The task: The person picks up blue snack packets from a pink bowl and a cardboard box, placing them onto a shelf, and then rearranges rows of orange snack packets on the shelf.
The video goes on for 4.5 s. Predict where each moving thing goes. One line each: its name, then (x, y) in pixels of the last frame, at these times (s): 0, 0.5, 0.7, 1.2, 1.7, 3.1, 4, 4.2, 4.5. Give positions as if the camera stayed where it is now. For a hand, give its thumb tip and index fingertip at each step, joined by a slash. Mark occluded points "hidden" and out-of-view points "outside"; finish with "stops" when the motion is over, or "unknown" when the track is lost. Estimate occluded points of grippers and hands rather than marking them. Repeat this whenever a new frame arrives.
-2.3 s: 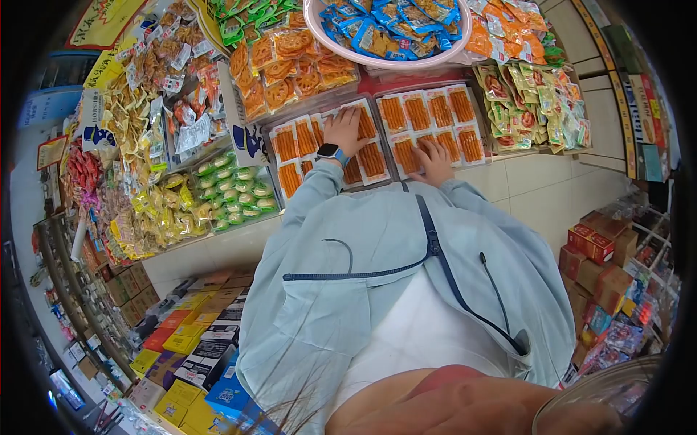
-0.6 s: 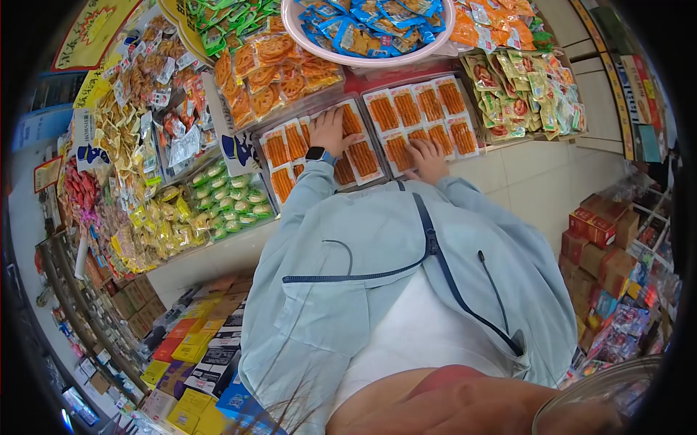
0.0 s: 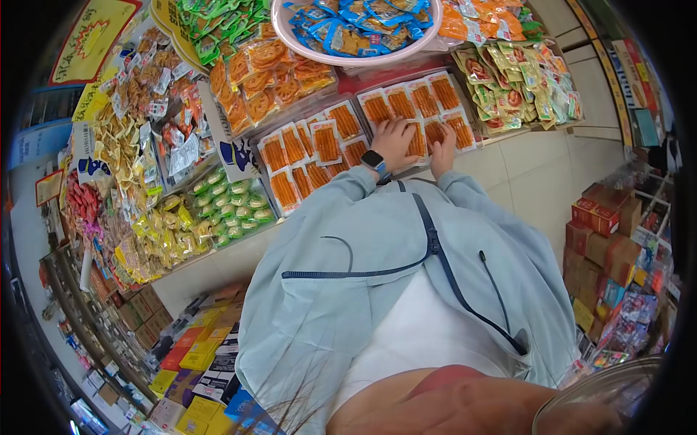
orange snack stick packet: (326, 142) (326, 142) (326, 142) (326, 142) (326, 142) (327, 141) (400, 109) stops
left hand: (417, 158)/(414, 126) (413, 159)/(417, 136) (412, 159)/(415, 135) (351, 136)/(338, 113) (374, 174)/(356, 140) (337, 155)/(330, 124) (409, 127)/(403, 96) (408, 123)/(405, 92) (396, 126)/(389, 97)
right hand: (433, 144)/(440, 125) (416, 155)/(418, 130) (415, 152)/(417, 128) (414, 153)/(418, 129) (413, 152)/(418, 127) (434, 143)/(434, 128) stops

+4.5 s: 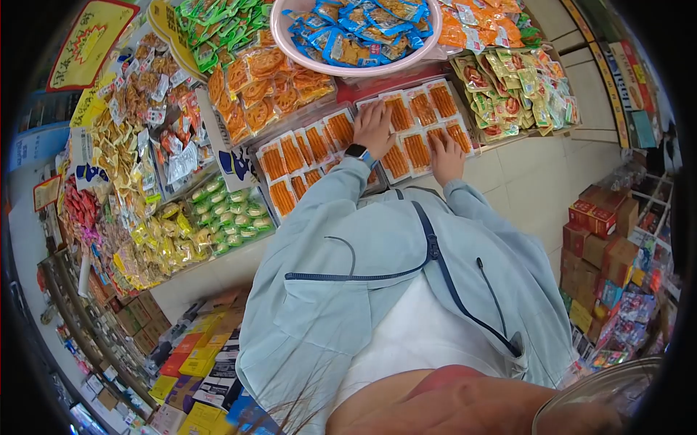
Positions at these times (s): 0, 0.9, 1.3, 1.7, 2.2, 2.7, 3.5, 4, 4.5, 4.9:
orange snack stick packet: (340, 129) (340, 129) (361, 112) (376, 119) stops
orange snack stick packet: hidden (361, 170) (361, 170) (361, 170) (361, 170) (360, 167) (395, 157) stops
left hand: (394, 134)/(387, 106) (351, 143)/(334, 114) (373, 129)/(351, 95) (388, 134)/(374, 102) (372, 146)/(354, 119) (367, 183)/(348, 151) (402, 176)/(393, 142) (350, 158)/(334, 136) (372, 181)/(356, 151) (372, 177)/(353, 147)

